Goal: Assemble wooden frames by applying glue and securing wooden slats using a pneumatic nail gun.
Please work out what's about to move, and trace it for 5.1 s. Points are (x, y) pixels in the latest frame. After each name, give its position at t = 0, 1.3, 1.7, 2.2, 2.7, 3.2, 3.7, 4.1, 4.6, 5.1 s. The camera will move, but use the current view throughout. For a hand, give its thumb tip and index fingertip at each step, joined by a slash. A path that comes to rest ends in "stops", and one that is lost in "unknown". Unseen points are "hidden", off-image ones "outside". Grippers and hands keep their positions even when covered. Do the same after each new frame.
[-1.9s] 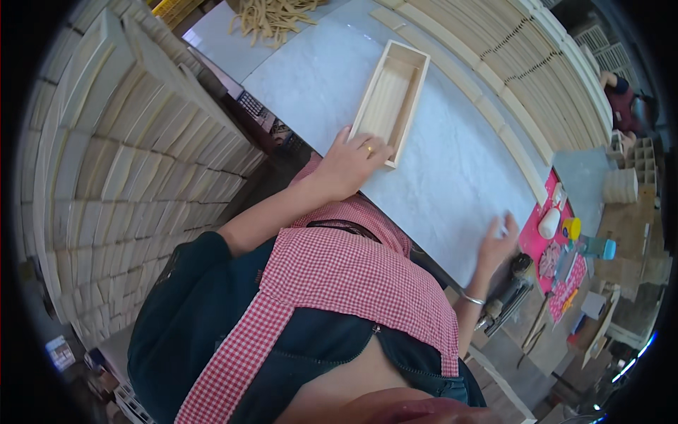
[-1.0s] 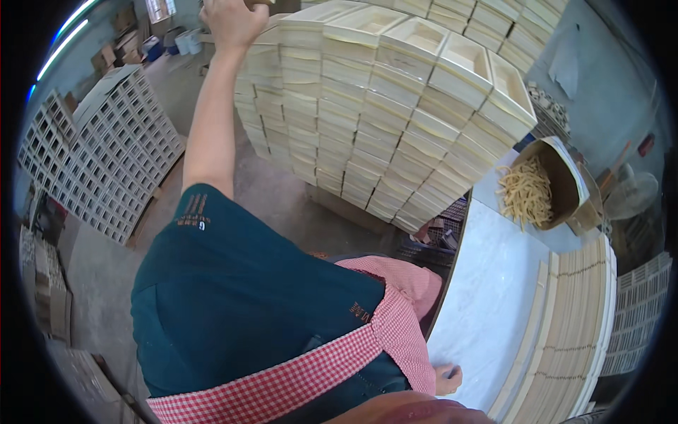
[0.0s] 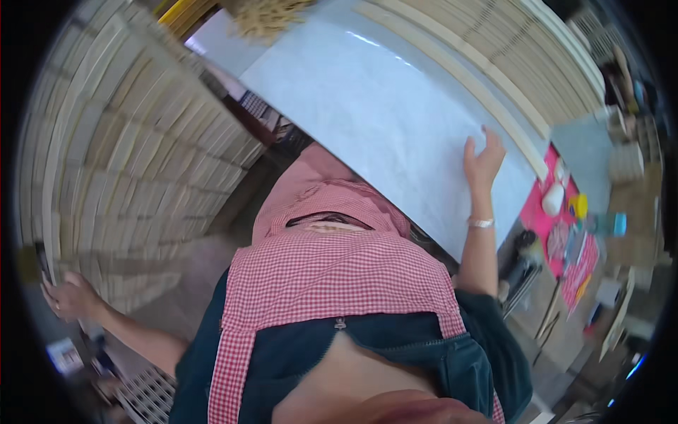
folding wooden slat frame: (466, 79) (421, 77) (393, 76) (379, 98) (374, 93) (364, 81) (358, 88) (371, 102) (371, 117) (390, 119)
tan rubber band: hidden hidden hidden hidden hidden hidden (315, 29) (411, 56) (355, 83) (382, 119)
left hand: (58, 272)/(43, 274) (340, 65)/(349, 61) (344, 75)/(348, 67) (354, 81)/(355, 73) (343, 115)/(348, 72) (344, 115)/(343, 69) (342, 125)/(350, 81) (342, 136)/(357, 88) (345, 134)/(359, 83) (350, 130)/(359, 86)
right hand: (471, 142)/(481, 128) (497, 150)/(500, 137) (427, 143)/(430, 135) (394, 120)/(405, 119) (389, 119)/(392, 108) (351, 119)/(336, 108) (320, 31)/(322, 27) (395, 37)/(398, 39) (362, 97)/(369, 98) (394, 163)/(395, 161)

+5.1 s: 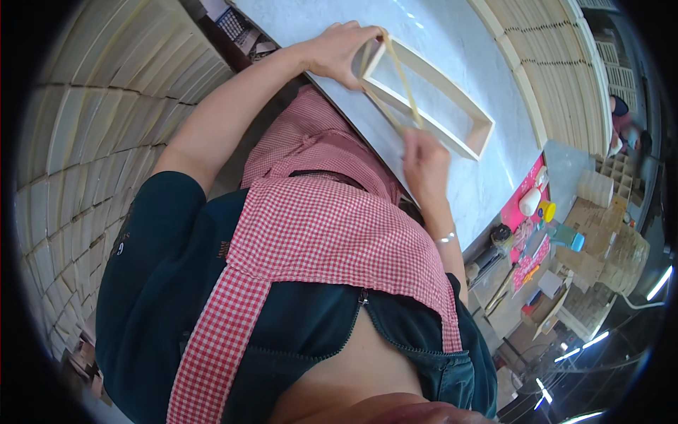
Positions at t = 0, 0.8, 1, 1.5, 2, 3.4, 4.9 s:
folding wooden slat frame: (427, 98) (424, 98) (416, 94) (422, 101) (424, 104) (420, 117) (422, 99)
tan rubber band: (403, 83) (411, 50) (411, 50) (411, 50) (364, 89) (400, 110) (400, 110)
white glue bottle with red nozzle: (531, 200) (531, 200) (531, 200) (531, 200) (531, 200) (531, 200) (528, 174)
left hand: (358, 85)/(382, 36) (349, 85)/(380, 34) (349, 81)/(382, 35) (354, 87)/(353, 65) (363, 67)/(356, 71) (370, 49)/(369, 55) (348, 61)/(344, 52)
right hand: (408, 136)/(407, 134) (503, 148)/(509, 142) (429, 82)/(452, 63) (395, 72)/(419, 51) (376, 83)/(399, 76) (490, 150)/(473, 151) (530, 184)/(532, 185)

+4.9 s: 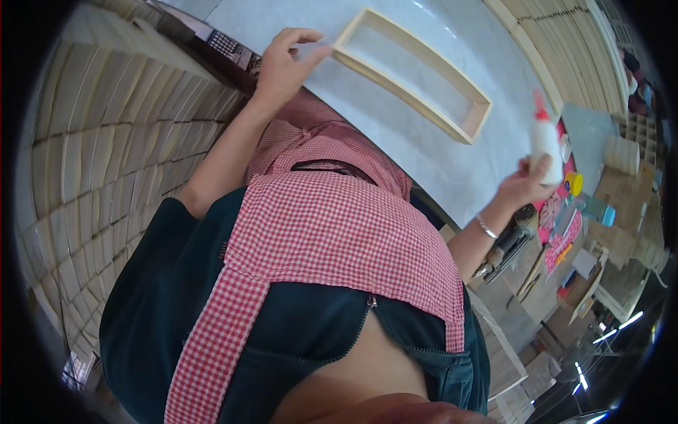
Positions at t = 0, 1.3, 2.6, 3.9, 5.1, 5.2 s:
white glue bottle with red nozzle: (546, 146) (426, 45) (512, 156) (405, 94) (506, 197) (512, 195)
left hand: (327, 51)/(323, 44) (336, 59)/(338, 46) (330, 56)/(329, 44) (336, 56)/(337, 47) (327, 51)/(329, 39) (320, 52)/(324, 40)
right hand: (548, 157)/(552, 159) (413, 50)/(454, 39) (508, 157)/(533, 164) (392, 97)/(436, 84) (506, 199)/(521, 207) (513, 198)/(526, 207)

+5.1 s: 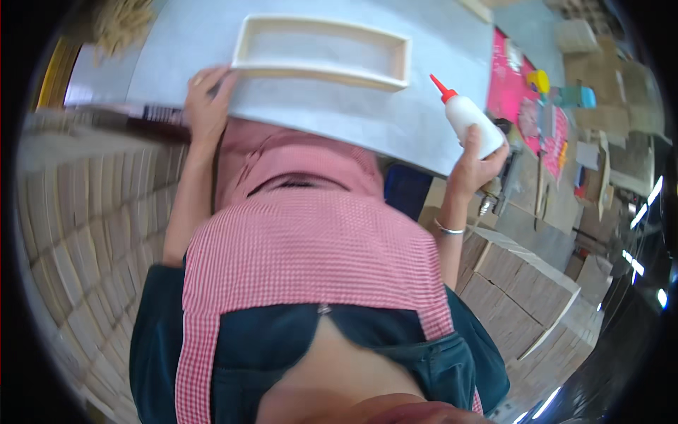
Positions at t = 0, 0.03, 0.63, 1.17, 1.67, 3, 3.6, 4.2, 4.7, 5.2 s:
folding wooden slat frame: (322, 52) (322, 52) (322, 52) (321, 63) (314, 50) (314, 50) (327, 71) (310, 75) (313, 78) (325, 76)
white glue bottle with red nozzle: (471, 124) (478, 119) (519, 77) stops
thin rectangular wooden panel: hidden hidden hidden hidden hidden (603, 293) (329, 35) (306, 45) (309, 44) (334, 49)
left hand: (235, 75)/(232, 63) (230, 79)/(229, 67) (221, 67)/(226, 71) (224, 77)/(229, 62) (212, 64)/(213, 58) (204, 70)/(204, 61) (248, 71)/(240, 56) (243, 66)/(239, 58) (238, 71)/(233, 64) (265, 74)/(266, 67)
right hand: (472, 126)/(494, 128) (480, 122)/(499, 125) (482, 63)/(488, 67) (401, 92)/(400, 95) (523, 164)/(535, 169) (579, 286)/(582, 289) (366, 66)/(349, 9) (348, 66)/(333, 15) (337, 66)/(322, 21) (388, 198)/(389, 202)

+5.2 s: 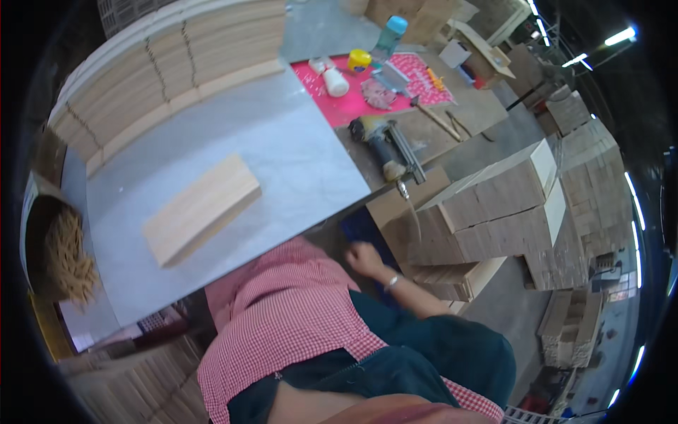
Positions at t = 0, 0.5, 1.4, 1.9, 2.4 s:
folding wooden slat frame: (212, 227) (212, 227) (212, 227) (211, 229) (241, 229)
thin rectangular wooden panel: (201, 208) (201, 208) (201, 208) (194, 212) (225, 211)
left hand: (187, 251)/(184, 246) (211, 172)/(210, 169) (188, 314)/(181, 310) (171, 262)/(163, 259) (190, 250)/(185, 249)
right hand: (342, 254)/(347, 255) (349, 284)/(351, 282) (329, 214)/(328, 209) (269, 182)/(270, 177) (312, 191)/(313, 188)

